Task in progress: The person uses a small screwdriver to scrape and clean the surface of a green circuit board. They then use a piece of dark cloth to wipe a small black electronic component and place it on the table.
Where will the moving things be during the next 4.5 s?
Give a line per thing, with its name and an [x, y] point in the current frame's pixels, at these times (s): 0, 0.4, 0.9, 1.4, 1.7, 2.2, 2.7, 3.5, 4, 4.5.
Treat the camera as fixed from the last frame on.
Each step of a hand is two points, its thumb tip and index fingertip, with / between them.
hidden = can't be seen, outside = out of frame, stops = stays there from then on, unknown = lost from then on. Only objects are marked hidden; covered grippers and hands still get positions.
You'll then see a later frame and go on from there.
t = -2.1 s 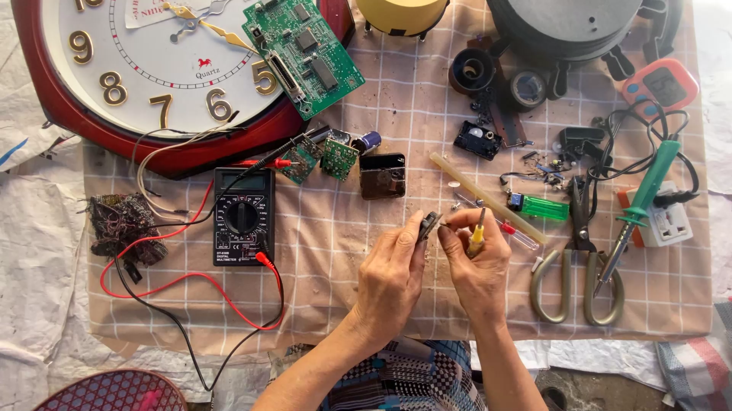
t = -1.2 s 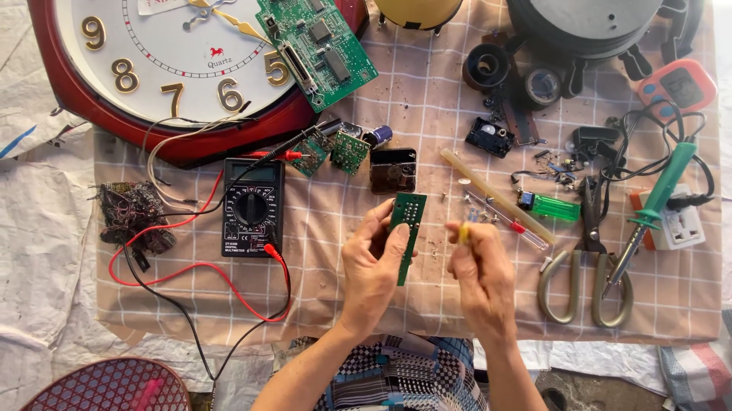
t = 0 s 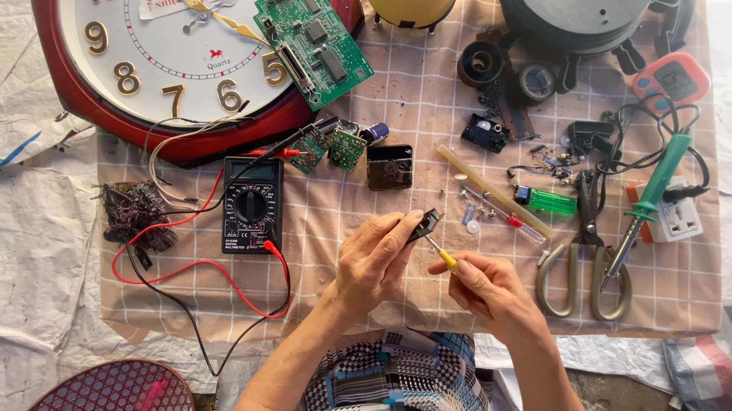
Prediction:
narrow green circuit board with black connector: [421, 228] [416, 223] [424, 231] [421, 221] [416, 212] [417, 218] [421, 215] [415, 189] [408, 185] [441, 192]
small yellow screwdriver: [448, 260] [447, 256] [448, 262] [446, 255] [452, 245] [448, 254] [449, 250] [471, 215] [450, 215] [467, 194]
left hand: [415, 238]/[416, 217] [414, 236]/[414, 209] [416, 243]/[419, 220] [414, 233]/[415, 209] [411, 227]/[412, 200] [411, 232]/[412, 205] [417, 227]/[418, 201] [416, 194]/[416, 167] [406, 181]/[407, 157] [436, 198]/[440, 172]
right hand: [458, 263]/[432, 271] [445, 263]/[453, 248] [449, 277]/[435, 277] [456, 265]/[436, 271] [454, 260]/[461, 258] [451, 270]/[441, 273] [458, 259]/[436, 264] [492, 217]/[459, 208] [444, 230]/[444, 222] [449, 196]/[442, 206]

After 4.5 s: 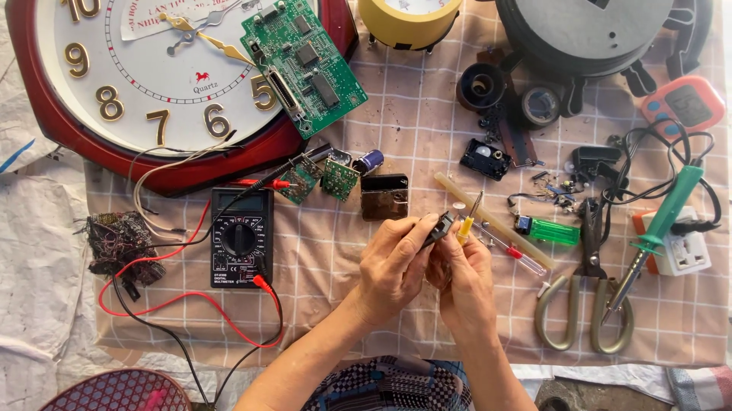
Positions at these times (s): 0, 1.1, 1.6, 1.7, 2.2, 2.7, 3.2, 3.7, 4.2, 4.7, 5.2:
narrow green circuit board with black connector: [437, 231] [437, 231] [431, 230] [429, 230] [429, 231] [432, 232] [437, 231] [439, 232] [438, 231] [410, 230] [394, 231]
small yellow screwdriver: [464, 229] [459, 229] [459, 230] [451, 236] [456, 235] [458, 237] [465, 225] [468, 227] [467, 232] [487, 239] [472, 245]
left hand: [431, 241]/[436, 216] [428, 243]/[435, 218] [424, 242]/[428, 217] [423, 242]/[425, 216] [421, 244]/[425, 219] [422, 245]/[426, 220] [428, 244]/[430, 221] [427, 244]/[433, 222] [429, 242]/[434, 219] [414, 231]/[416, 202] [394, 226]/[390, 197]
right hand: [446, 231]/[439, 241] [441, 231]/[434, 243] [441, 228]/[438, 232] [435, 235]/[442, 236] [433, 235]/[430, 238] [433, 238]/[433, 239] [457, 231]/[442, 239] [446, 234]/[440, 245] [443, 233]/[440, 249] [446, 231]/[449, 225] [442, 234]/[450, 225]

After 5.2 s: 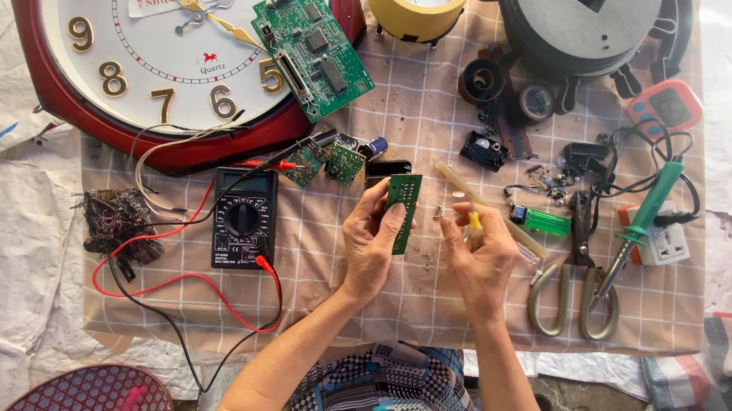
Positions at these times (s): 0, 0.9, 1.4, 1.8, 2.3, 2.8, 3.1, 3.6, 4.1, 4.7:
narrow green circuit board with black connector: [400, 211] [408, 236] [395, 239] [403, 248] [404, 253] [395, 244] [395, 240] [404, 245] [408, 248] [431, 246]
small yellow screwdriver: [475, 227] [451, 251] [462, 263] [480, 296] [474, 292] [443, 283] [440, 277] [463, 286] [450, 279] [468, 297]
left hand: [401, 207]/[398, 178] [410, 218]/[402, 185] [401, 214]/[399, 191] [413, 222]/[413, 199] [414, 232]/[409, 201] [410, 239]/[405, 211] [406, 224]/[404, 195] [409, 217]/[409, 195] [416, 232]/[419, 196] [416, 255]/[414, 215]
right hand: [446, 217]/[454, 208] [416, 261]/[418, 260] [451, 277]/[434, 254] [478, 312]/[464, 275] [438, 285]/[439, 280] [418, 270]/[424, 276] [416, 277]/[428, 266] [446, 294]/[449, 270] [426, 286]/[430, 292] [448, 283]/[458, 283]

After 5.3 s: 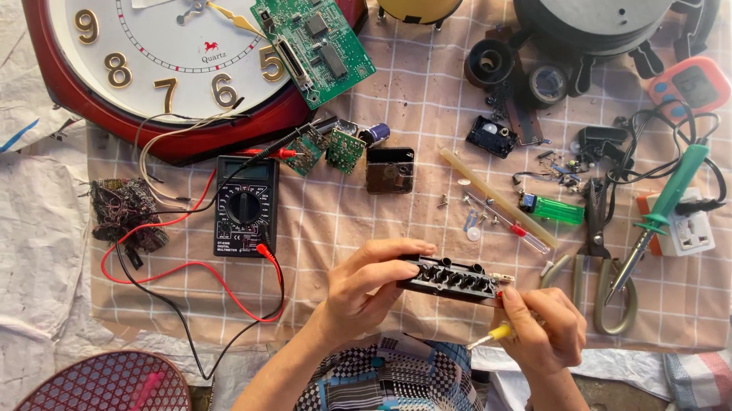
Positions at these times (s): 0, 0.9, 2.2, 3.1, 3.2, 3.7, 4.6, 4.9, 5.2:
narrow green circuit board with black connector: [451, 281] [444, 279] [454, 280] [433, 279] [428, 277] [425, 247] [404, 237] [373, 230] [368, 231]
small yellow screwdriver: [500, 333] [516, 344] [543, 287] [477, 267] [467, 268] [465, 256] [418, 254] [399, 240] [390, 244]
left hand: [401, 275]/[413, 272] [406, 280]/[409, 263] [413, 273]/[420, 254] [409, 252]/[416, 237] [408, 249]/[415, 234] [430, 262]/[423, 236] [402, 253]/[401, 232] [374, 246]/[370, 227] [371, 247]/[365, 224]
right hand: [499, 291]/[508, 291] [483, 295]/[485, 284] [495, 289]/[486, 278] [441, 283]/[438, 282] [434, 280]/[431, 281] [438, 258]/[437, 256] [420, 249]/[422, 244] [411, 237]/[417, 222] [402, 240]/[407, 228]

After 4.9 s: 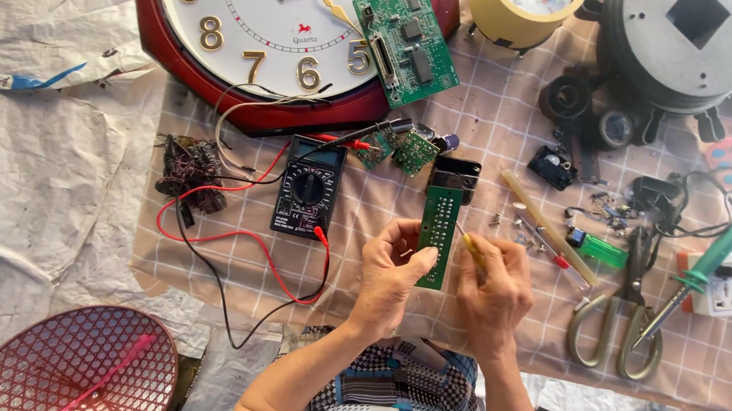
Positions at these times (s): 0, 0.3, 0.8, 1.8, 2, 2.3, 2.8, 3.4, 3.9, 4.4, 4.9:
narrow green circuit board with black connector: [438, 235] [433, 235] [435, 239] [473, 262] [474, 265] [476, 267] [476, 265] [479, 268] [488, 272] [497, 274] [487, 268]
small metal screw: [494, 223] [494, 223] [494, 223] [501, 273] [494, 274] [491, 273] hidden hidden hidden hidden hidden
left hand: [437, 251]/[434, 231] [433, 251]/[430, 228] [443, 253]/[432, 229] [469, 279]/[467, 257] [472, 279]/[467, 259] [471, 278]/[469, 262] [465, 276]/[465, 259] [466, 279]/[468, 261] [477, 282]/[479, 268] [473, 283]/[481, 270] [473, 278]/[477, 263]
right hand: [465, 249]/[474, 236] [457, 250]/[464, 239] [512, 222]/[512, 218] [505, 277]/[521, 279] [501, 277]/[510, 281] [500, 274]/[507, 277] [501, 267]/[509, 268] [506, 268]/[511, 266] [511, 275]/[517, 273] [520, 278]/[509, 279] [518, 266]/[496, 295]

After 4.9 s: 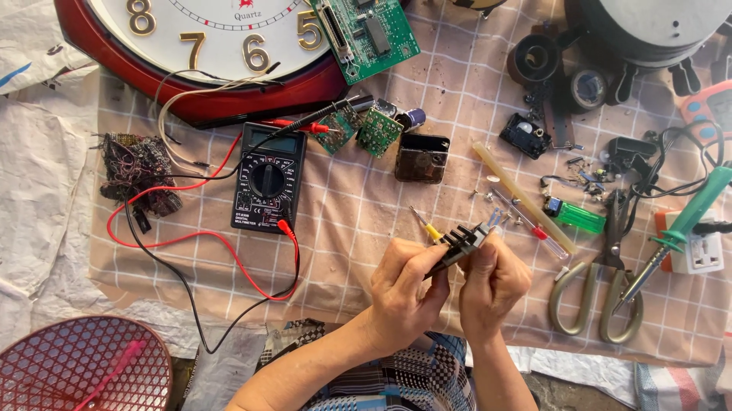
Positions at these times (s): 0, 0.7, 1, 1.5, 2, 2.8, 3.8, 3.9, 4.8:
narrow green circuit board with black connector: [457, 249] [472, 252] [449, 248] [454, 253] [409, 227] [414, 236] [419, 241] [419, 242] [402, 262]
small yellow screwdriver: [433, 233] [433, 233] [433, 233] [433, 233] [441, 240] [488, 260] [492, 265] [492, 267] [481, 279]
left hand: [443, 261]/[444, 245] [451, 267]/[460, 251] [439, 258]/[444, 243] [447, 264]/[448, 251] [400, 243]/[398, 222] [405, 253]/[403, 234] [411, 257]/[412, 239] [411, 257]/[414, 242] [394, 276]/[396, 262]
right hand: [489, 244]/[470, 275] [499, 244]/[484, 270] [469, 252]/[490, 247] [479, 259]/[486, 248] [449, 270]/[470, 249] [511, 283]/[529, 277] [509, 285]/[526, 282] [506, 288]/[532, 289] [506, 307]/[520, 291]

